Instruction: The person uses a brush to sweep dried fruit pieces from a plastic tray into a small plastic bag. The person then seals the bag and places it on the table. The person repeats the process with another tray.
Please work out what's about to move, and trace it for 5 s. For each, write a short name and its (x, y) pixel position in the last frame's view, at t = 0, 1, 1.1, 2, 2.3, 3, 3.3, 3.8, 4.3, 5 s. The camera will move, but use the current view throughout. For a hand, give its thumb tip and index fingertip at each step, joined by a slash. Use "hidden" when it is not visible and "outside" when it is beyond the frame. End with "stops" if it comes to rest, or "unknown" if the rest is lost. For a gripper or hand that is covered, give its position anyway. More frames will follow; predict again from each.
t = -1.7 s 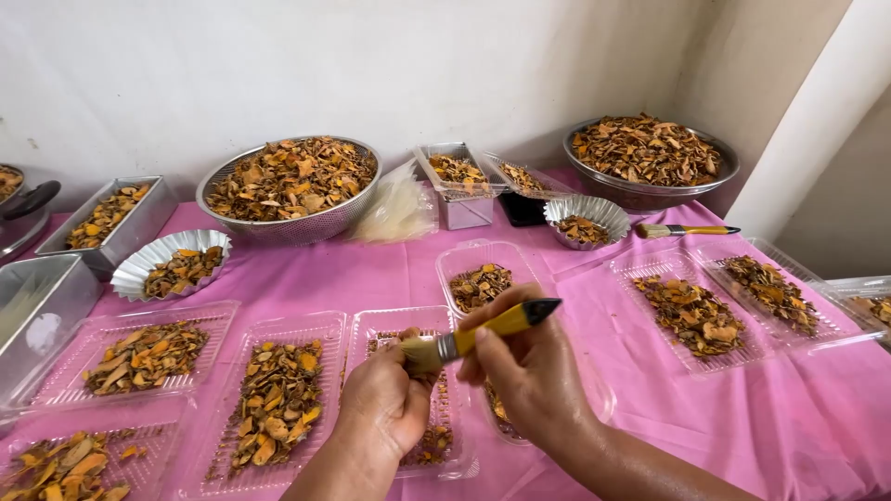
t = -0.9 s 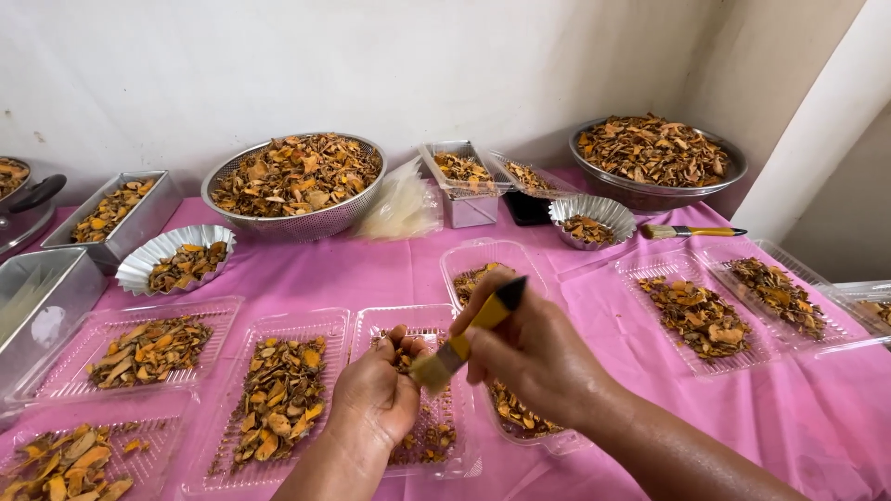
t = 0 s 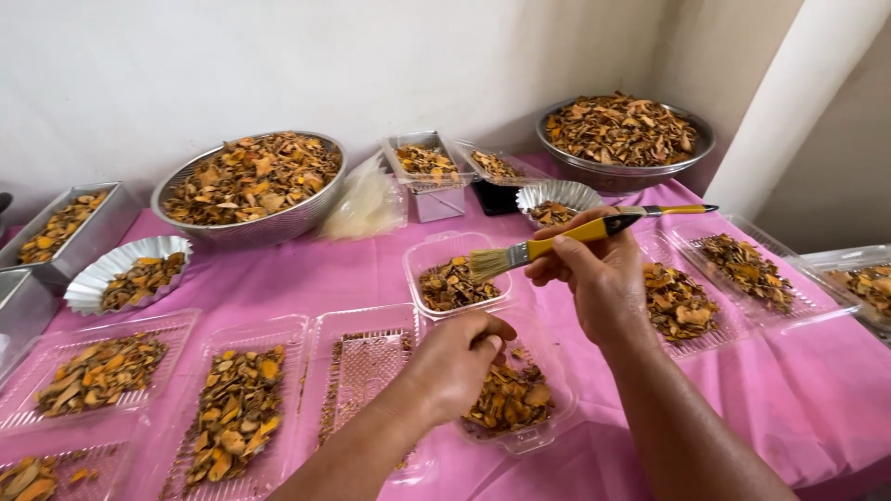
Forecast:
yellow-handled brush with black tip: (550, 245) (491, 304) (481, 353) (391, 370) (365, 375) (365, 375) (365, 375) (365, 375) (365, 375) (484, 413)
handful of dried orange slices: (498, 365) (470, 398) stops
left hand: (495, 339)/(512, 339) (390, 416)/(477, 345) (355, 459)/(410, 372) outside/(352, 483) outside/(357, 486) outside/(354, 479) outside/(356, 480) outside/(352, 479) outside/(343, 472) (368, 498)/(370, 466)
right hand: (558, 239)/(562, 233) (530, 297)/(528, 286) (531, 362)/(514, 359) (404, 385)/(391, 388) (401, 382)/(391, 379) (395, 433)/(346, 462) (416, 436)/(370, 454) (428, 436)/(404, 456) (402, 403)/(406, 415) (494, 417)/(501, 388)

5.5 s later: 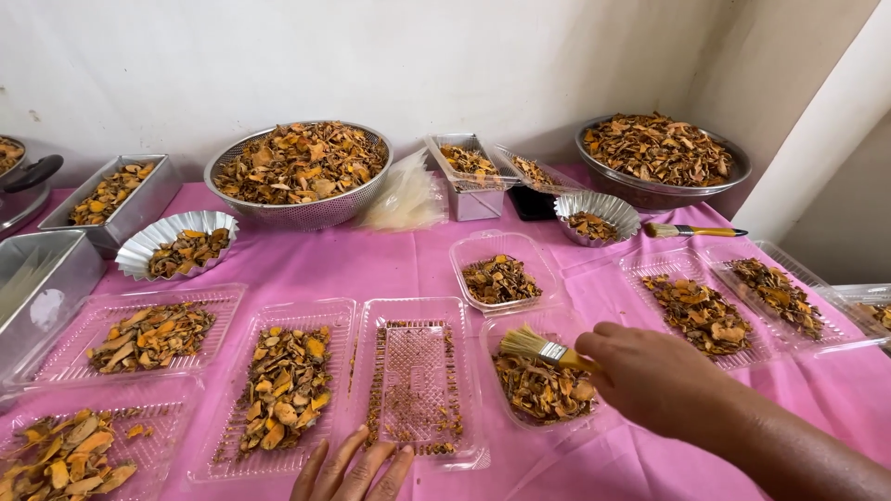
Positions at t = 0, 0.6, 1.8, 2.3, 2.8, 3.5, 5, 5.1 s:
yellow-handled brush with black tip: (582, 362) (602, 329) (611, 361) (613, 357) hidden hidden (647, 331) (630, 330)
small clear plastic bag: hidden hidden hidden hidden hidden (397, 163) (353, 168) (356, 171)
left hand: (400, 482)/(407, 447) (398, 493)/(397, 453) (388, 477)/(390, 456) unknown
right hand: (589, 367)/(583, 366) (627, 336)/(617, 334) (626, 373)/(610, 359) (588, 256)/(579, 249) (411, 212)/(395, 211) (417, 183)/(398, 182) (634, 341)/(638, 348) (619, 343)/(619, 346)

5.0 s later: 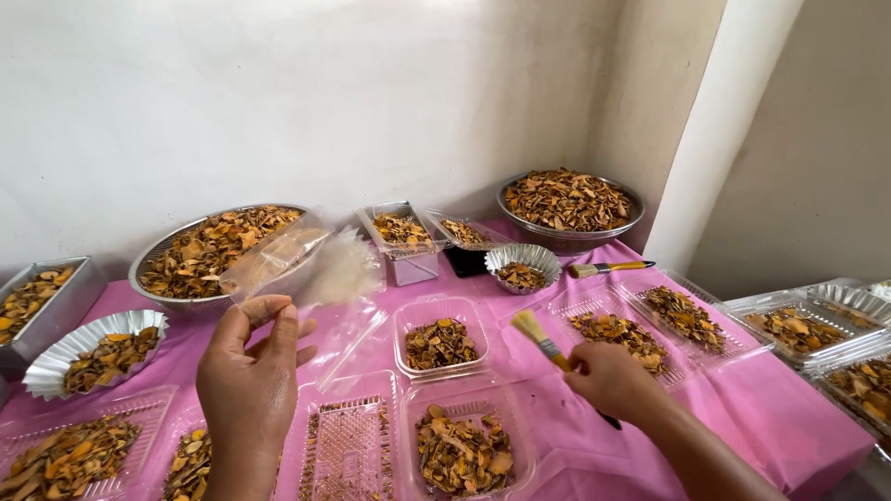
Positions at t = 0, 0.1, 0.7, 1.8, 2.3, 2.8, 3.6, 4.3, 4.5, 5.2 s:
yellow-handled brush with black tip: (567, 367) (554, 368) (503, 357) stops
small clear plastic bag: (278, 260) (282, 262) (311, 298) (398, 349) (393, 324) (393, 349) (394, 343) (402, 374) (401, 386) (391, 395)
handful of dried orange slices: (462, 451) (462, 451) (462, 451) (462, 451) (462, 451) (462, 451) (462, 451) (462, 451) (462, 451) (432, 449)
left hand: (292, 315)/(292, 308) (295, 318)/(296, 309) (308, 345)/(321, 331) (425, 439)/(402, 331) (442, 428)/(393, 324) (392, 392)/(394, 376) (388, 388)/(386, 356) (437, 435)/(385, 320) (430, 445)/(392, 332) (406, 435)/(373, 338)
right hand: (565, 377)/(570, 382) (553, 380)/(555, 383) (402, 344)/(396, 311) (403, 365)/(401, 348) (408, 355)/(434, 365) (397, 381)/(403, 388) (411, 359)/(405, 347) (408, 396)/(393, 351) (408, 400)/(387, 364) (460, 448)/(423, 448)

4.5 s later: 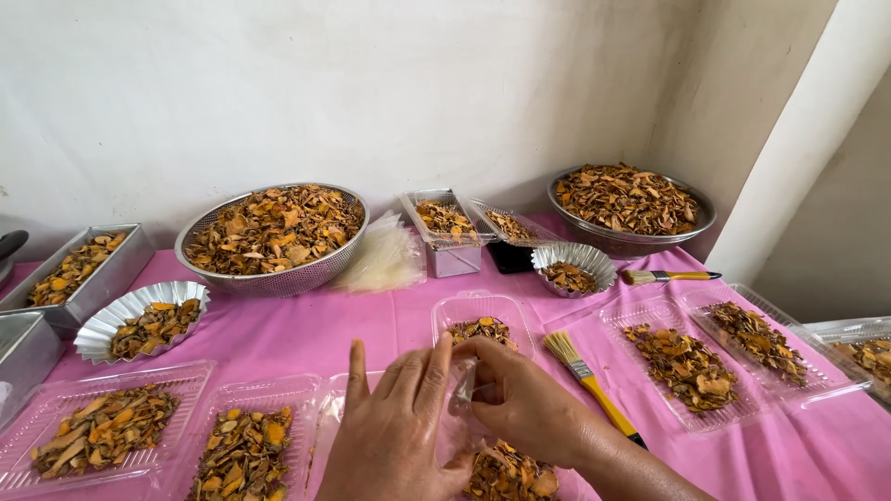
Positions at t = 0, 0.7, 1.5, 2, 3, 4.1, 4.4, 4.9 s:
handful of dried orange slices: (508, 473) (477, 465) (530, 354) (470, 383) hidden hidden hidden hidden
left hand: (473, 458)/(444, 333) (448, 443)/(422, 336) (496, 433)/(458, 326) (494, 436)/(454, 331) (473, 440)/(434, 320) (475, 445)/(432, 333) (475, 441)/(439, 336) (473, 424)/(426, 322)
right hand: (456, 409)/(435, 367) (505, 464)/(464, 458) (534, 344)/(520, 322) (494, 383)/(464, 351) (508, 474)/(470, 460) (517, 385)/(511, 358) (477, 387)/(461, 365) (507, 381)/(498, 380)

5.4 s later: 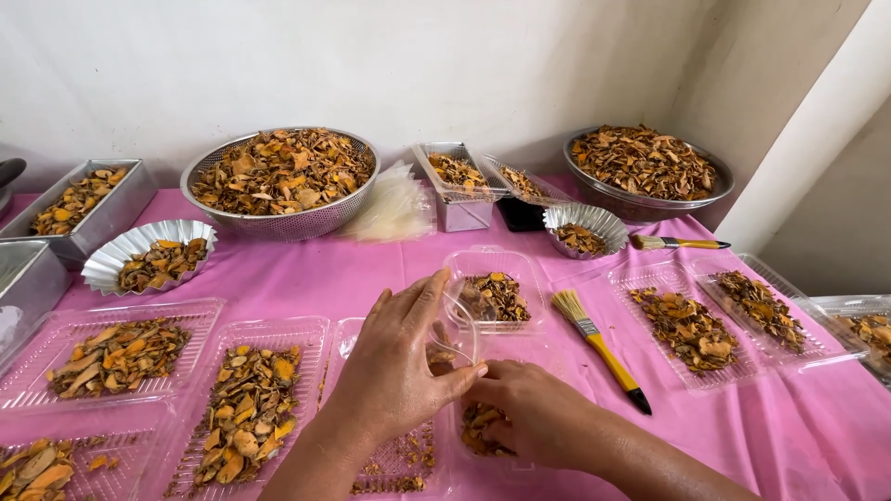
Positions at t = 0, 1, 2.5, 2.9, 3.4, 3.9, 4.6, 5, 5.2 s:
small clear plastic bag: (445, 337) (443, 346) (395, 308) (420, 326) (418, 320) (395, 303) (407, 313) (435, 335) (437, 341)
left hand: (482, 375)/(448, 267) (486, 373)/(451, 270) (436, 332)/(375, 233) (464, 352)/(412, 252) (455, 349)/(403, 248) (435, 323)/(370, 226) (448, 338)/(390, 236) (466, 375)/(436, 262) (466, 377)/(441, 265)
right hand: (498, 425)/(455, 398) (473, 322)/(459, 311) (378, 466)/(387, 460) (475, 299)/(419, 266) (482, 419)/(459, 376) (431, 483)/(426, 433) (510, 411)/(485, 381) (516, 436)/(481, 413) (535, 430)/(486, 419)

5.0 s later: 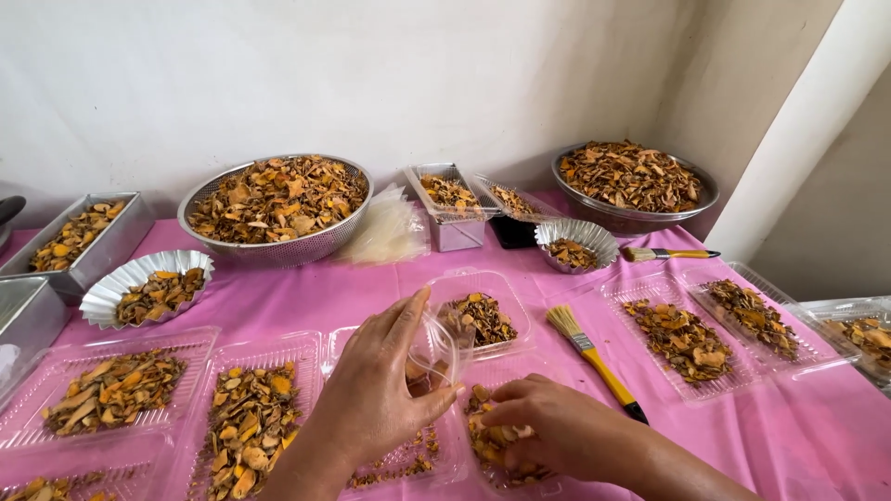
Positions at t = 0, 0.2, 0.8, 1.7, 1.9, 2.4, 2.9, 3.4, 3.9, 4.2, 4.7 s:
small clear plastic bag: (429, 356) (432, 362) (429, 362) (433, 358) (433, 354) (437, 350) (435, 348) (432, 347) (381, 318) (333, 310) (415, 339)
left hand: (461, 395)/(428, 284) (461, 397)/(433, 287) (464, 399)/(436, 298) (473, 385)/(449, 319) (470, 378)/(439, 286) (473, 380)/(429, 291) (459, 372)/(444, 324) (470, 374)/(425, 283) (398, 340)/(365, 251) (315, 314)/(313, 240) (448, 372)/(406, 274)
right hand: (515, 454)/(479, 433) (533, 448)/(485, 439) (523, 331)/(503, 319) (448, 323)/(418, 304) (446, 322)/(426, 309) (449, 304)/(435, 300) (421, 335)/(426, 340) (450, 308)/(434, 305) (553, 449)/(529, 425) (500, 442)/(480, 410) (491, 459)/(476, 462)

